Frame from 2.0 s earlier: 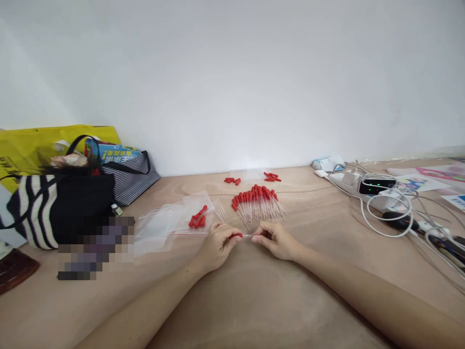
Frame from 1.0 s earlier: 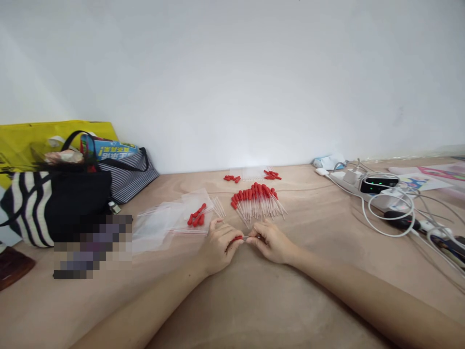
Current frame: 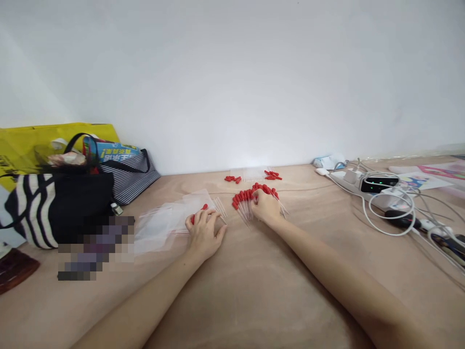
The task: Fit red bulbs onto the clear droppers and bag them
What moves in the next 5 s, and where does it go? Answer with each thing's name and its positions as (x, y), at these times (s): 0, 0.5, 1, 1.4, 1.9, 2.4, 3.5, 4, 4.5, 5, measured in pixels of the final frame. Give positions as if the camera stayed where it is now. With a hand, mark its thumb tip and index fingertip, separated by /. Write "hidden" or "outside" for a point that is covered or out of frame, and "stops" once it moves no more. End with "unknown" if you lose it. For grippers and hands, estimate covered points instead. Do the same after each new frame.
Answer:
red rubber bulb: hidden hidden hidden hidden (208, 224) (229, 224) (237, 238) (235, 243) (236, 236) (246, 197)
clear dropper tube: hidden hidden (223, 216) (236, 221) (236, 223) (265, 218) (248, 236) (248, 240) (247, 237) hidden
left hand: (224, 226)/(221, 217) (213, 218)/(206, 208) (216, 222)/(219, 209) (216, 219)/(210, 207) (213, 220)/(208, 221) (227, 224)/(227, 227) (240, 237)/(241, 241) (242, 242)/(242, 245) (238, 236)/(240, 239) (213, 221)/(208, 211)
right hand: (255, 202)/(254, 197) (238, 210)/(239, 212) (225, 218)/(229, 219) (239, 229)/(245, 233) (241, 226)/(246, 227) (270, 220)/(269, 223) (257, 238)/(249, 240) (254, 241)/(249, 246) (254, 241)/(250, 241) (247, 205)/(246, 200)

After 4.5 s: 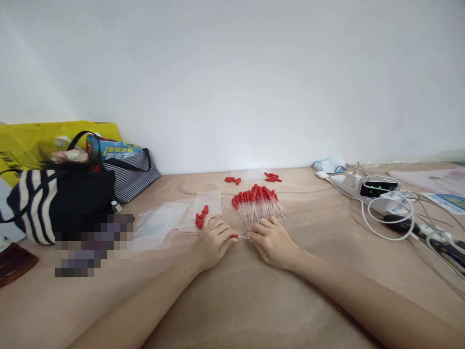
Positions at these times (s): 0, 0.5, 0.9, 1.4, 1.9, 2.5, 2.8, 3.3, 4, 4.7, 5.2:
red rubber bulb: (234, 237) (245, 198) hidden hidden hidden hidden hidden hidden hidden hidden hidden
red rubber bulb: hidden hidden hidden hidden hidden hidden (198, 221) (195, 215) (241, 241) (235, 235) (232, 240)
clear dropper tube: hidden hidden hidden hidden (232, 231) (232, 231) (230, 228) (248, 231) (255, 229) (247, 234) (247, 239)
left hand: (236, 236)/(238, 240) (211, 221)/(207, 211) (211, 220)/(206, 212) (211, 222)/(207, 210) (211, 221)/(207, 212) (209, 220)/(203, 214) (202, 219)/(200, 212) (201, 210)/(199, 213) (241, 244)/(245, 245) (238, 235)/(242, 237) (238, 240)/(240, 244)
right hand: (252, 241)/(248, 242) (246, 205)/(245, 201) (237, 203)/(237, 204) (222, 203)/(218, 203) (227, 208)/(223, 208) (239, 224)/(247, 230) (226, 228)/(235, 229) (254, 234)/(258, 238) (267, 234)/(259, 234) (256, 237)/(252, 239) (253, 239)/(249, 244)

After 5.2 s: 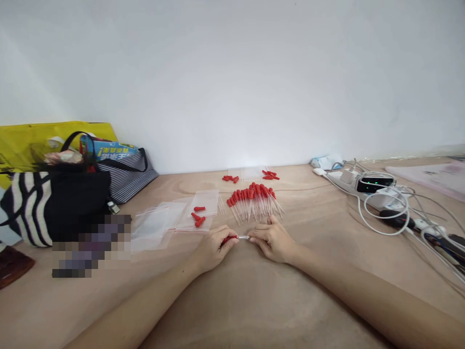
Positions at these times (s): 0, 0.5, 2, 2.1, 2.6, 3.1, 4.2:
red rubber bulb: hidden hidden hidden hidden hidden (206, 224) (232, 236)
clear dropper tube: hidden hidden hidden hidden hidden (229, 222) (258, 229)
left hand: (236, 238)/(238, 242) (239, 244)/(238, 247) (213, 222)/(207, 210) (213, 221)/(207, 212) (208, 220)/(205, 214) (212, 222)/(212, 213) (230, 239)/(237, 231)
right hand: (251, 238)/(248, 242) (252, 241)/(248, 246) (234, 210)/(233, 213) (230, 210)/(231, 212) (219, 204)/(222, 205) (231, 227)/(237, 230) (263, 234)/(266, 237)

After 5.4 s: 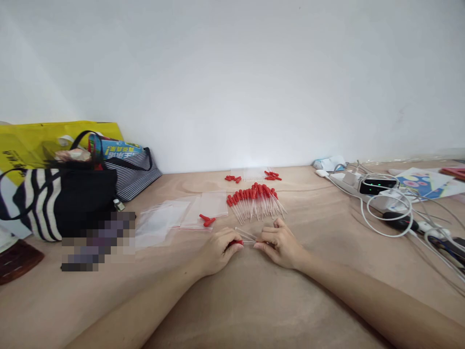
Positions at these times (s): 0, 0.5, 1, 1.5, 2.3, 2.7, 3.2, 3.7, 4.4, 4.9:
red rubber bulb: (238, 242) (240, 242) (239, 242) (239, 241) (237, 244) (237, 245) (237, 248) (237, 244) (250, 197) hidden
clear dropper tube: (250, 242) (252, 245) (256, 237) (252, 240) (251, 245) (250, 243) (250, 247) (249, 242) (252, 210) hidden
right hand: (255, 244)/(260, 250) (256, 247)/(258, 251) (264, 238)/(268, 242) (259, 242)/(261, 244) (257, 243)/(258, 245) (256, 241)/(260, 246) (255, 244)/(259, 250) (253, 242)/(253, 243) (256, 208)/(253, 208) (241, 206)/(244, 204)

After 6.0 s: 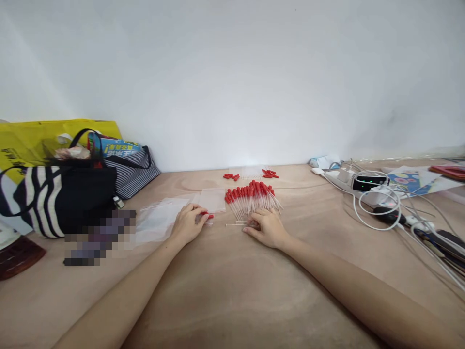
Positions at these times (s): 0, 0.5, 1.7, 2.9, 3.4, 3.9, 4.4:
red rubber bulb: (201, 213) (197, 208) (227, 228) (230, 231) (232, 236) (232, 237) (233, 233)
clear dropper tube: (236, 225) (241, 227) (245, 233) stops
left hand: (207, 214)/(208, 214) (204, 207)/(205, 204) (231, 228)/(232, 230) (234, 231)/(236, 234) (235, 236)/(236, 240) (235, 238)/(237, 242) (234, 232)/(238, 231)
right hand: (246, 229)/(251, 227) (251, 226)/(255, 226) (254, 230)/(256, 232) (253, 231)/(252, 234) (251, 235)/(253, 240) (247, 234)/(246, 239) (248, 236)/(248, 238)

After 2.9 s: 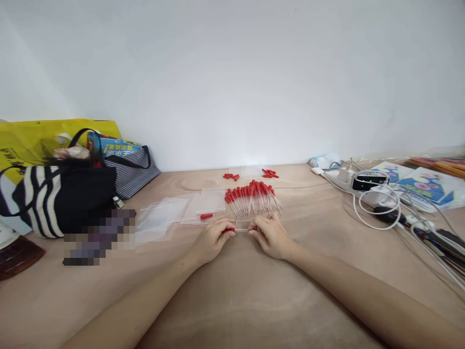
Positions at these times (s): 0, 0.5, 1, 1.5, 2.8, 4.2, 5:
red rubber bulb: (206, 216) (206, 216) (206, 216) (206, 216) (210, 213) (230, 224) (228, 231)
clear dropper tube: (243, 221) (243, 221) (243, 221) (243, 221) (243, 222) (242, 223) (242, 230)
left hand: (234, 231)/(235, 234) (235, 235)/(235, 240) (235, 237)/(237, 242) (234, 231)/(238, 231) (212, 217)/(215, 213) (228, 226)/(233, 227) (232, 232)/(232, 236)
right hand: (253, 231)/(252, 233) (251, 235)/(252, 240) (247, 234)/(246, 238) (248, 236)/(248, 238) (251, 219)/(253, 218) (252, 225)/(253, 227) (251, 228)/(255, 234)

